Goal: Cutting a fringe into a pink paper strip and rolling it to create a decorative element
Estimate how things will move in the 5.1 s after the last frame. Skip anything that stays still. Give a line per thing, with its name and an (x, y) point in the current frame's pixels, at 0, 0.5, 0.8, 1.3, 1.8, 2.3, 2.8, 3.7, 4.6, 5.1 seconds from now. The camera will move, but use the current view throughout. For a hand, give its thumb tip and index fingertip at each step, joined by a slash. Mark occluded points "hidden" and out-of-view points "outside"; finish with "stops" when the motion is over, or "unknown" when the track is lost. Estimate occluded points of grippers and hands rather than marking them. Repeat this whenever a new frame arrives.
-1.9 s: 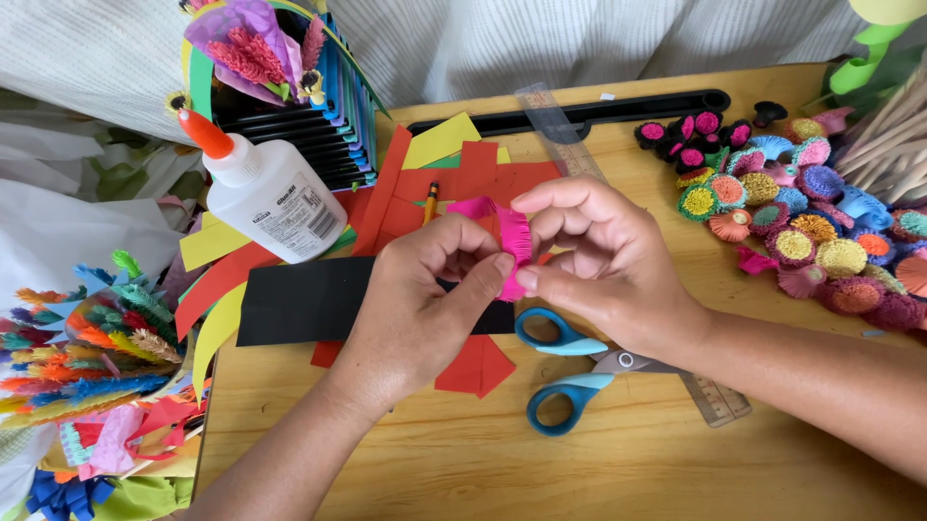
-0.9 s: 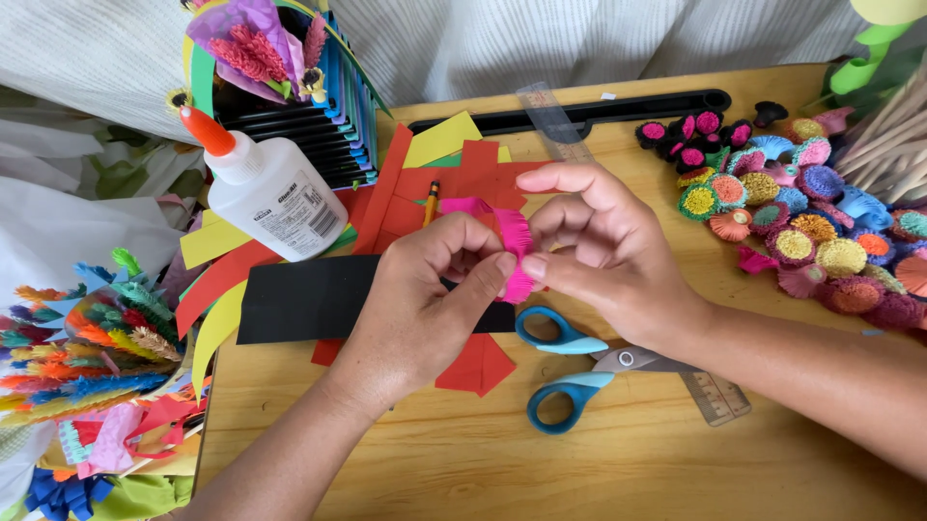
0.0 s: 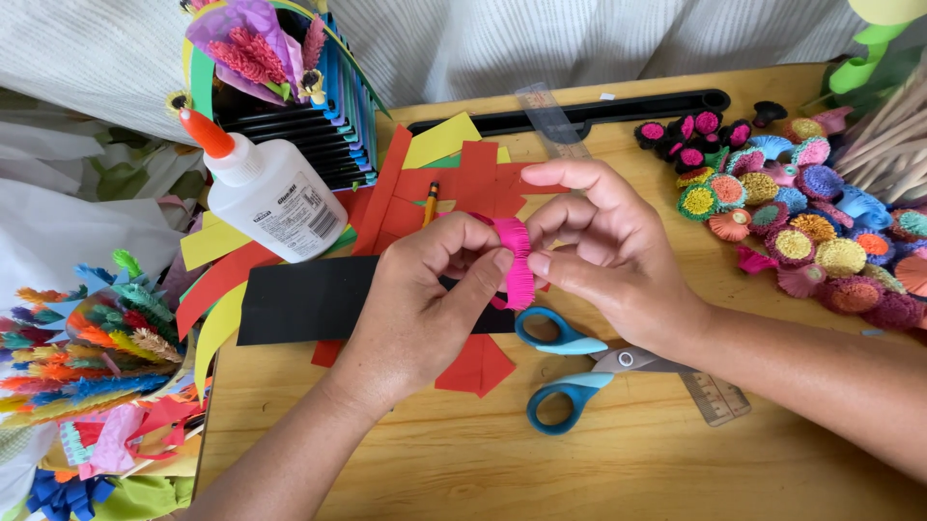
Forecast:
pink fringed paper strip: (517, 249) (517, 250) (519, 252) (515, 256) (516, 257) (520, 255) (505, 244) (512, 235) stops
left hand: (510, 253)/(517, 264) (507, 252)/(510, 264) (510, 254)/(515, 268) (508, 259)/(510, 272) (505, 262)/(504, 279) (513, 260)/(508, 275) (497, 244)/(496, 260) (510, 257)/(506, 279) stops
right hand: (529, 262)/(527, 180) (525, 271)/(525, 180) (531, 257)/(523, 182) (529, 261)/(517, 182) (524, 274)/(517, 186) (546, 240)/(514, 180) (524, 267)/(510, 194) (539, 240)/(517, 178) (539, 232)/(517, 174) (530, 246)/(512, 178)

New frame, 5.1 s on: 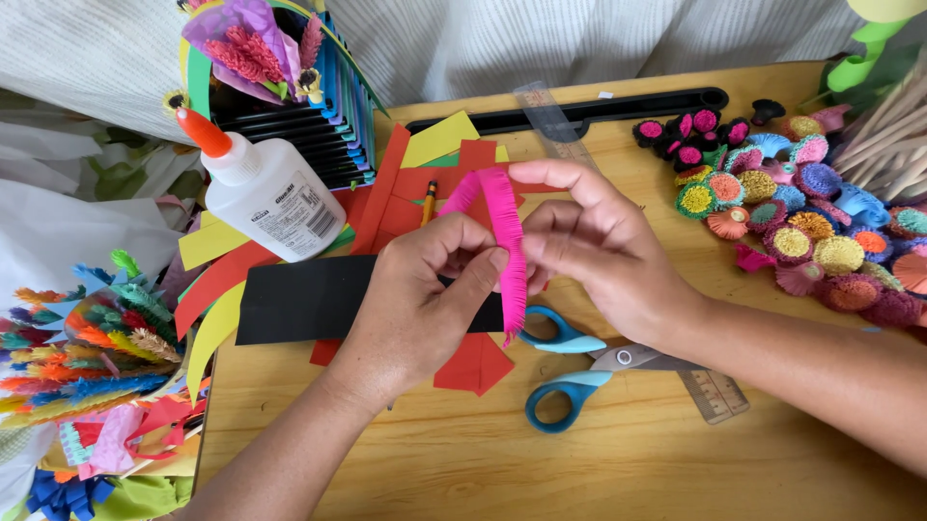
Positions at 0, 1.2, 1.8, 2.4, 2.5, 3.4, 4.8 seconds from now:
pink fringed paper strip: (507, 227) (507, 219) (510, 213) (507, 213) (505, 213) (499, 195) (501, 181)
right hand: (528, 243)/(510, 176) (533, 239)/(513, 173) (537, 226)/(524, 162) (536, 230)/(514, 165) (520, 259)/(515, 164) (525, 250)/(517, 165) (532, 231)/(523, 162)

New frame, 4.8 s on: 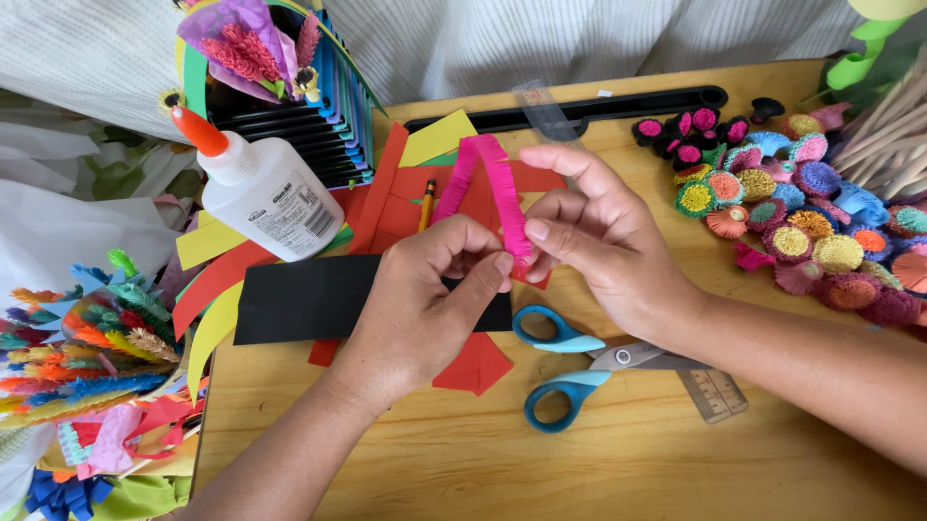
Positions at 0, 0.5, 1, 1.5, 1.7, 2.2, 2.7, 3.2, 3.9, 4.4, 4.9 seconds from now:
pink fringed paper strip: (500, 179) (501, 176) (499, 175) (501, 176) (503, 175) (501, 175) (482, 140) (481, 146) (468, 154) (529, 225) (522, 213)
left hand: (510, 259)/(511, 271) (505, 255)/(503, 273) (505, 255)/(506, 271) (502, 257)/(506, 270) (508, 259)/(504, 278) (506, 260)/(513, 273) (493, 258)/(498, 256) (443, 223)/(453, 208) (467, 238)/(475, 204) (481, 221)/(508, 236) (521, 267)/(511, 264)
right hand: (532, 230)/(522, 161) (511, 271)/(514, 165) (542, 228)/(515, 160) (539, 243)/(515, 162) (515, 263)/(510, 166) (526, 244)/(511, 164) (559, 214)/(528, 177) (541, 204)/(516, 174) (541, 208)/(528, 192) (539, 236)/(543, 206) (552, 233)/(537, 178)

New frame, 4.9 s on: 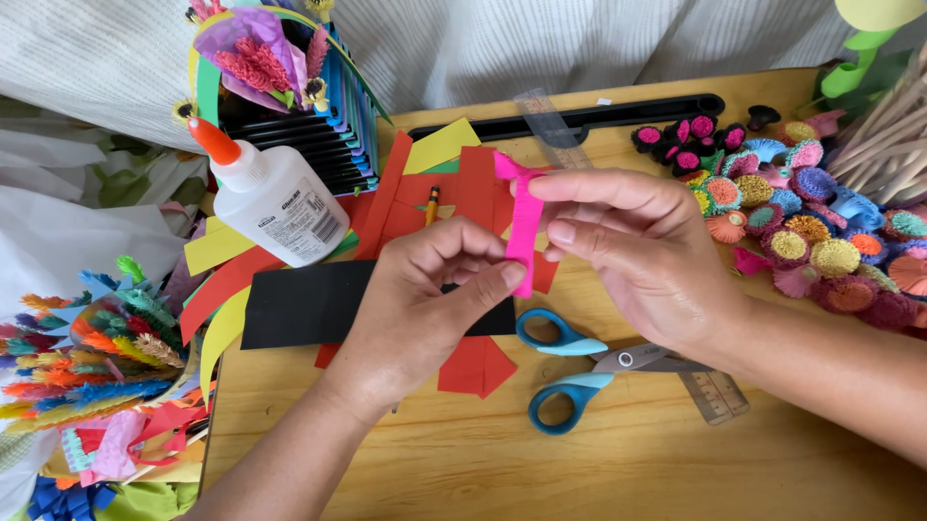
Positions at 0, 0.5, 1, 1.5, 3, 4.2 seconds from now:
pink fringed paper strip: (526, 220) (543, 202) (546, 213) (548, 219) (511, 243) (473, 264)
left hand: (525, 273)/(515, 269) (523, 287)/(512, 294) (525, 314)/(524, 269) (520, 295)/(510, 313) (506, 265)/(498, 280) (487, 251)/(478, 265)
right hand: (555, 239)/(540, 186) (581, 193)/(568, 115) (576, 191)/(605, 170) (582, 186)/(614, 166) (556, 231)/(551, 217) (524, 270)/(523, 244)

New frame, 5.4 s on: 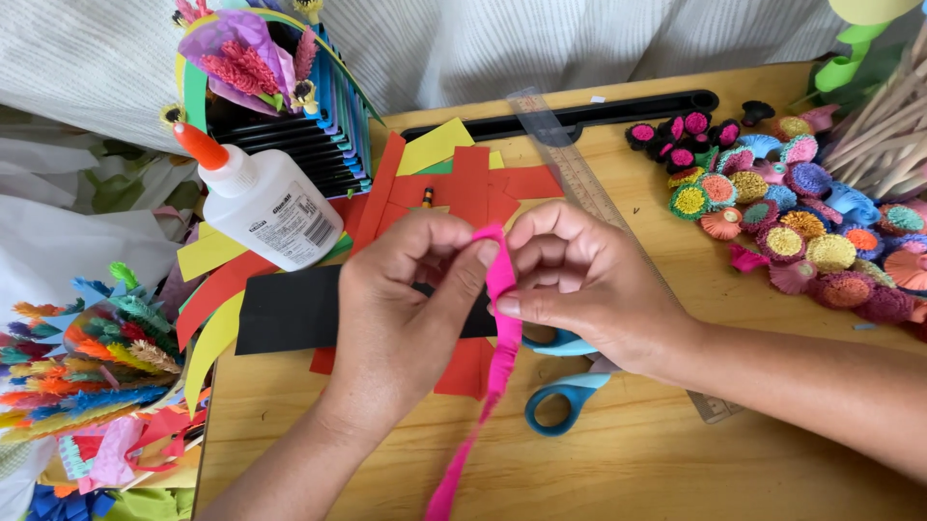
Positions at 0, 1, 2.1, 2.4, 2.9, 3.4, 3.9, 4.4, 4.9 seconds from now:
pink fringed paper strip: (504, 352) (522, 305) (513, 277) (528, 246) (556, 228) (565, 365) (507, 372) (489, 395) (478, 410)
left hand: (491, 246)/(483, 260) (510, 269)/(552, 221) (534, 316)/(517, 377) (517, 312)/(523, 325) (500, 323)/(503, 321) (513, 292)/(539, 292) (485, 253)/(485, 225) (496, 264)/(497, 269) (506, 278)/(497, 295)
right hand: (501, 311)/(511, 253) (533, 244)/(551, 225) (533, 263)/(525, 241) (591, 164)/(586, 156) (617, 120)/(622, 120) (556, 164)/(503, 212) (508, 279)/(505, 253) (503, 284)/(502, 257) (511, 266)/(511, 274)

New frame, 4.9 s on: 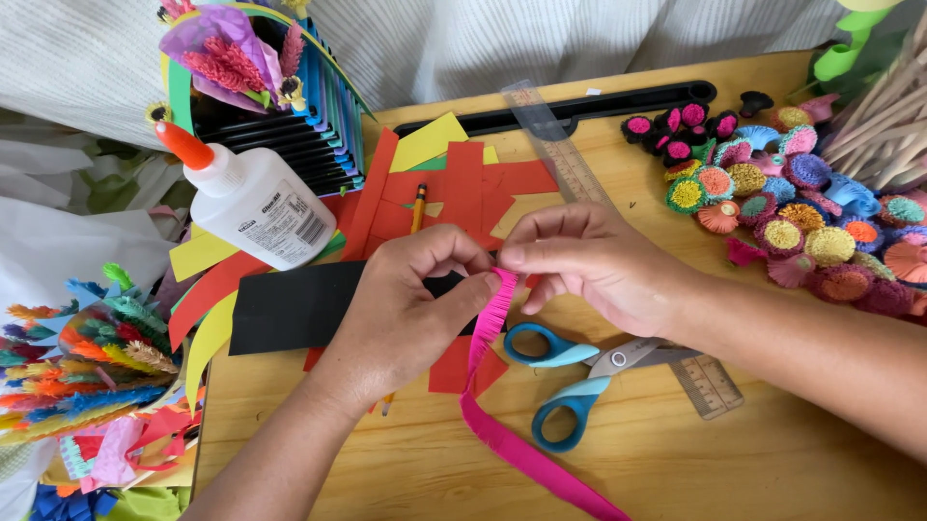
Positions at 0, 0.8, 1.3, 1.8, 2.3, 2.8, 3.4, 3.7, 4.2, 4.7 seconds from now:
left hand: (502, 272)/(493, 289) (510, 271)/(493, 279) (502, 268)/(491, 282) (503, 266)/(498, 275) (494, 266)/(493, 280) (497, 268)/(496, 281) (497, 262)/(498, 274) (498, 262)/(497, 273) (492, 263)/(488, 279) (502, 269)/(505, 269)
right hand: (507, 260)/(507, 268) (517, 272)/(505, 270) (515, 278)/(506, 269) (511, 270)/(510, 262) (512, 271)/(507, 262) (509, 275)/(508, 265) (500, 270)/(508, 265) (499, 272)/(507, 265) (506, 275)/(502, 263) (507, 263)/(515, 258)

